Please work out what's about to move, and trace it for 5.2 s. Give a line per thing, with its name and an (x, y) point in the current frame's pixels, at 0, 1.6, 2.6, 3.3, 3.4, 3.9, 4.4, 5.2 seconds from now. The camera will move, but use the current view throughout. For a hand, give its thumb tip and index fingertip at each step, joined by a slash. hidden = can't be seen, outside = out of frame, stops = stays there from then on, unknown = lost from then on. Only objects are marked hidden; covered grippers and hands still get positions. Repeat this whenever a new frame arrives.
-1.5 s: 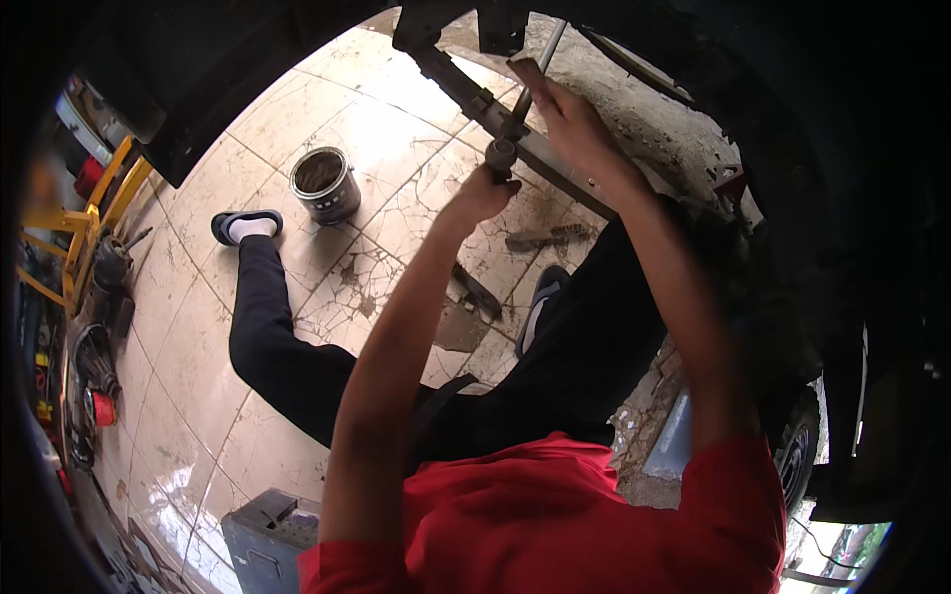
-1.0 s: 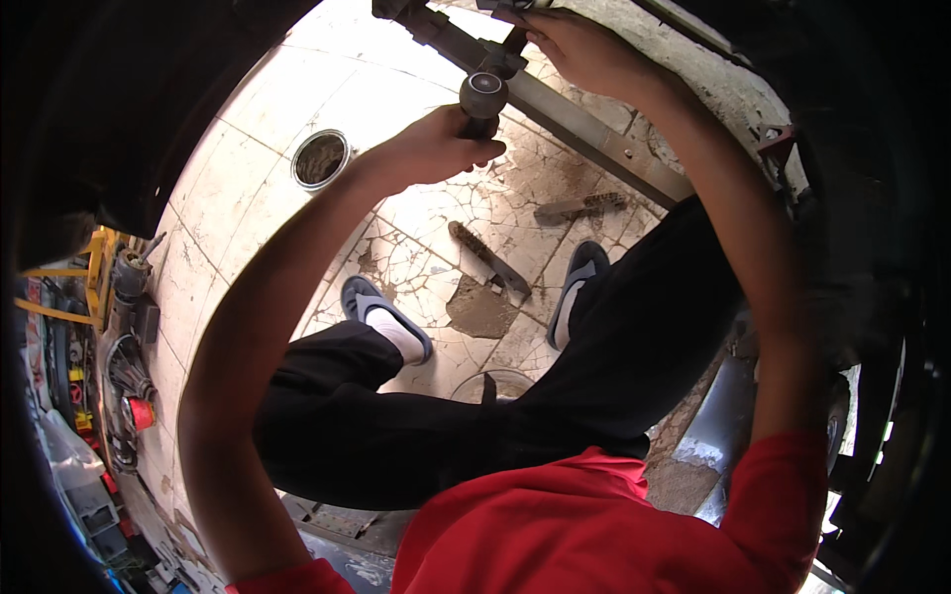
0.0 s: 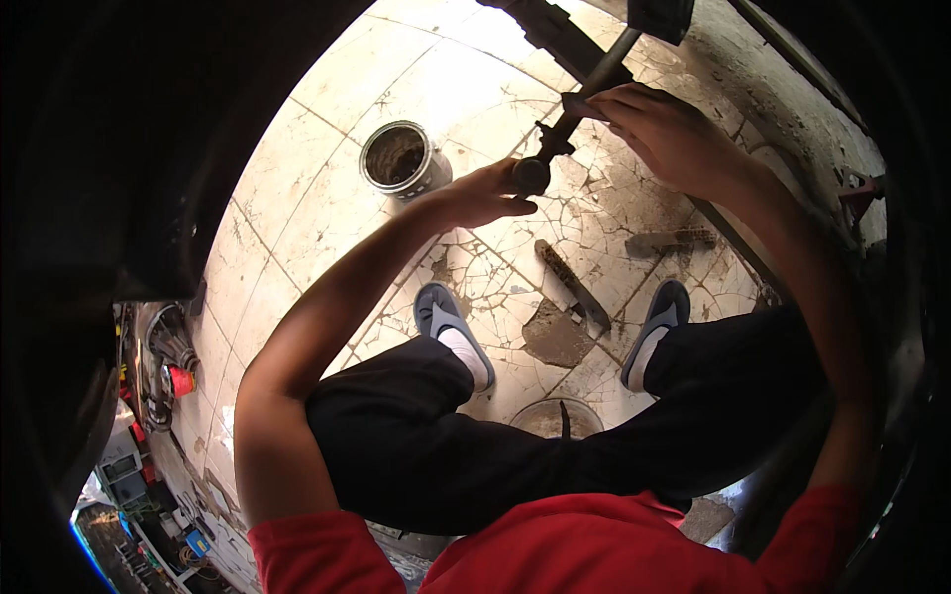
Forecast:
dark folded sandpaper: (580, 105) (505, 180) (504, 163) (504, 177) (499, 166) (506, 163) (512, 167) (505, 163)
metal tie rod with ball joint: (585, 94) (576, 119) stops
left hand: (529, 204)/(536, 171) (528, 201)/(536, 185) (529, 208)/(519, 213) (526, 206)/(516, 206) (521, 207)/(515, 204) (533, 204)/(528, 195) (505, 198)/(513, 195) (525, 228)/(508, 209)
right hand: (621, 127)/(594, 99) (557, 198)/(518, 176) (553, 189)/(513, 162) (541, 195)/(521, 172) (543, 191)/(520, 169) (564, 176)/(525, 164) (554, 185)/(529, 169) (549, 205)/(529, 175)

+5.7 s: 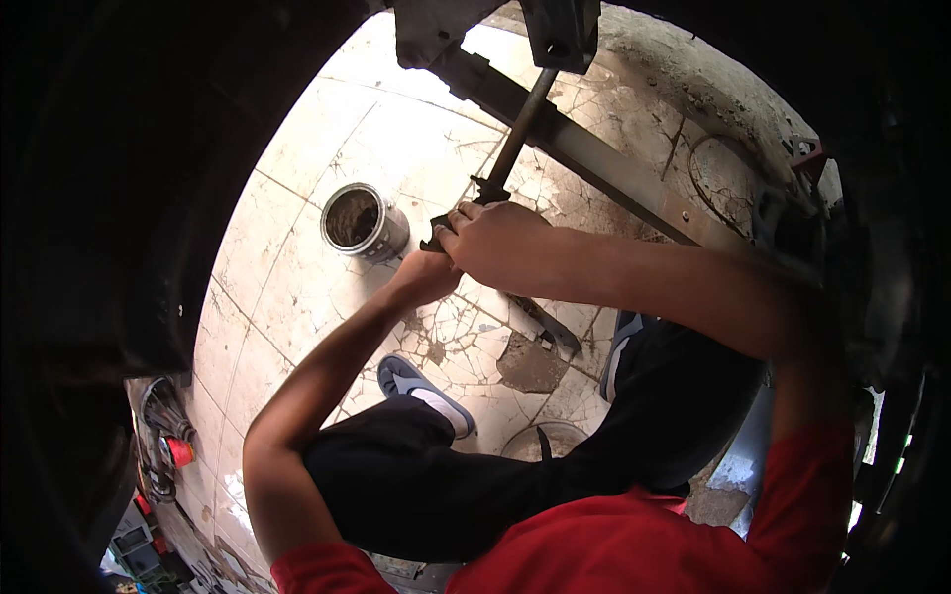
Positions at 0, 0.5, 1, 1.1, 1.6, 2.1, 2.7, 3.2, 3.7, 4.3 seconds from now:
dark folded sandpaper: (437, 232) (443, 233) (442, 228) (445, 230) (444, 226) (446, 221) (452, 219) (455, 227) (443, 235) (621, 193)
left hand: (466, 261)/(456, 263) (463, 255)/(454, 266) (457, 261)/(456, 255) (457, 259)/(455, 258) (455, 262)/(454, 260) (466, 255)/(458, 260) (466, 260)/(463, 259) (469, 260)/(462, 253) (468, 258)/(463, 249) (457, 304)/(455, 289)
right hand: (479, 255)/(460, 234) (485, 262)/(467, 234) (490, 261)/(473, 240) (488, 268)/(473, 247) (487, 256)/(472, 236) (484, 251)/(473, 236) (486, 249)/(476, 239) (488, 254)/(477, 243) (496, 238)/(464, 236) (641, 205)/(610, 206)

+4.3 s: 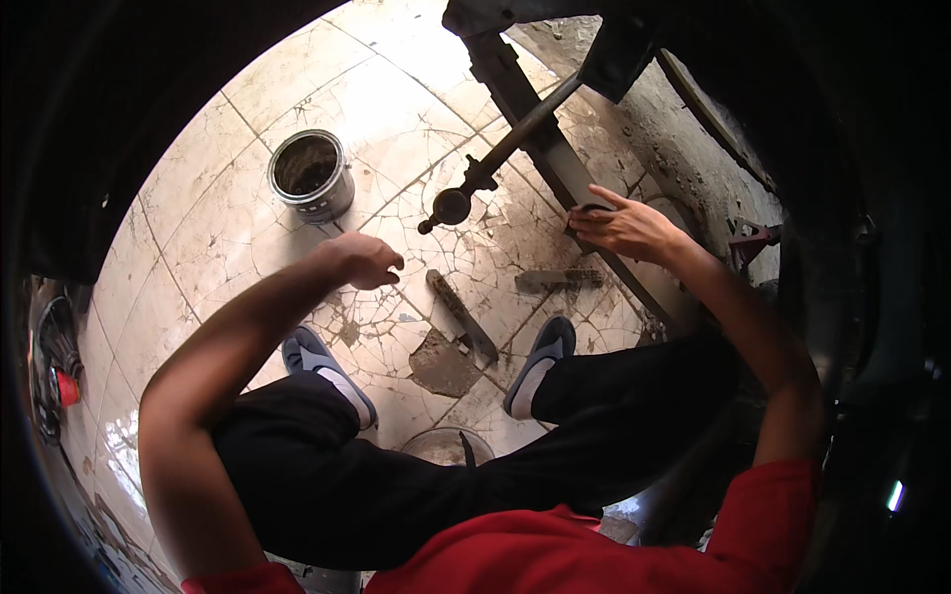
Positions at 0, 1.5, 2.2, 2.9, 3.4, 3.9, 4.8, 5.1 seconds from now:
dark folded sandpaper: (585, 220) (429, 188) (430, 196) (437, 211) (443, 198) (447, 198) (435, 197) (422, 210)
metal tie rod with ball joint: (499, 153) (499, 149) (500, 152) (500, 155) (504, 154) (509, 158) (510, 164) (523, 165)
left hand: (391, 285)/(390, 269) (434, 233)/(434, 227) (431, 236)/(428, 231) (418, 237)/(421, 236) (426, 235)/(423, 227) (425, 232)/(423, 228) (423, 232)/(420, 229) (419, 238)/(412, 237)
right hand: (601, 237)/(571, 229) (467, 230)/(434, 197) (463, 230)/(431, 194) (466, 248)/(452, 203) (482, 244)/(469, 199) (488, 239)/(463, 189) (474, 236)/(467, 202) (464, 245)/(444, 202)

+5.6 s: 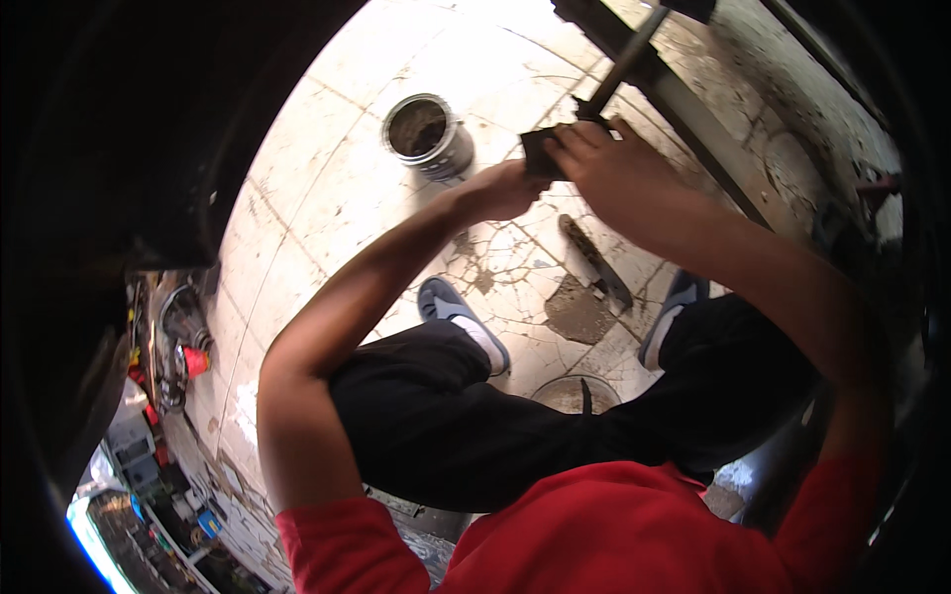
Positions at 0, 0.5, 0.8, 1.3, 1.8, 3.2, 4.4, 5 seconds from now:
dark folded sandpaper: (541, 153) (542, 141) (543, 143) (410, 63) (269, 111) (527, 154) (554, 158) (544, 145)
metal tie rod with ball joint: (606, 89) (599, 72) (647, 45) (682, 43) (682, 43) (619, 29) (567, 64) (575, 65)
left hand: (544, 180)/(547, 185) (553, 179)/(548, 178) (550, 181)/(548, 178) (443, 184)/(436, 168) (457, 228)/(453, 214) (555, 195)/(544, 178) (578, 169)/(575, 152) (588, 176)/(588, 179)
right hand: (583, 178)/(560, 132) (593, 167)/(562, 129) (580, 166)/(562, 130) (491, 100)/(410, 63) (324, 101)/(272, 107) (567, 167)/(532, 154) (617, 171)/(560, 150) (607, 163)/(547, 143)

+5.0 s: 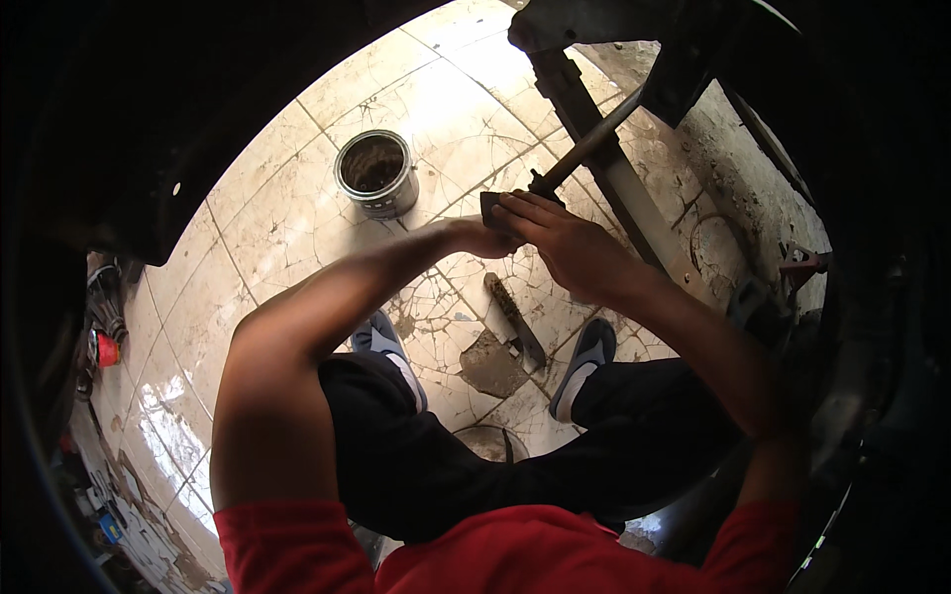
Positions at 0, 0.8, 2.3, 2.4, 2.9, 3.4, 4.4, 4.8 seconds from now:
dark folded sandpaper: (496, 211) (532, 167) (513, 233) (513, 231) (513, 208) (508, 222) (499, 202) (501, 211)
metal tie rod with ball joint: (566, 165) (554, 164) (543, 192) (542, 189) (556, 177) (664, 183) (717, 187) (701, 183)
left hand: (525, 242)/(523, 244) (499, 221)/(503, 223) (507, 230)/(508, 226) (504, 228)/(504, 226) (504, 223)/(501, 218) (489, 234)/(479, 219) (497, 243)/(495, 248) (490, 228)/(489, 200)
right hand: (550, 237)/(500, 210) (581, 195)/(545, 167) (546, 262)/(522, 219) (547, 263)/(522, 221) (548, 244)/(527, 203) (538, 262)/(521, 215) (510, 248)/(506, 201) (520, 247)/(505, 214)

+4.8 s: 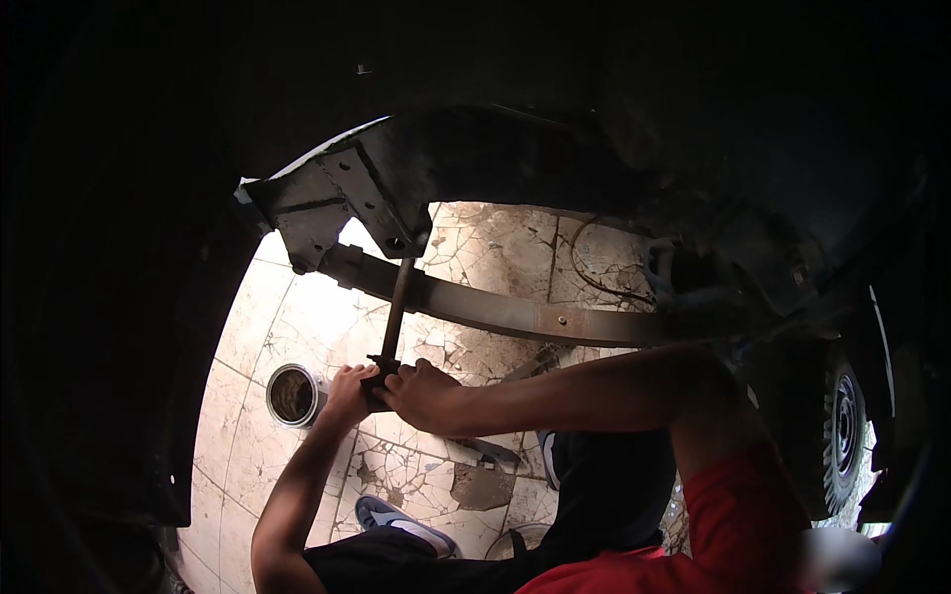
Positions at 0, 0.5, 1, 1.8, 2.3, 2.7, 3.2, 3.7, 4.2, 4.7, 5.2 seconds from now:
metal tie rod with ball joint: (392, 331) (397, 329) (405, 323) (397, 331) (404, 324) (411, 319) (401, 334) (397, 331) (408, 320) (401, 329) (384, 335)
left hand: (392, 396)/(381, 376) (398, 392)/(396, 384) (398, 407)/(392, 411) (392, 394)/(383, 389) (392, 391)/(383, 395) (406, 400)/(403, 404) (414, 403)/(419, 394) (386, 391)/(389, 381) (395, 400)/(391, 403) (403, 404)/(400, 406) (388, 412)/(388, 412)
right hand: (404, 406)/(382, 388) (413, 405)/(379, 383) (410, 397)/(380, 375) (415, 406)/(393, 386) (417, 396)/(388, 377) (433, 397)/(401, 380) (415, 402)/(384, 386) (429, 405)/(400, 386) (431, 393)/(386, 372) (419, 403)/(392, 380) (406, 413)/(382, 392)

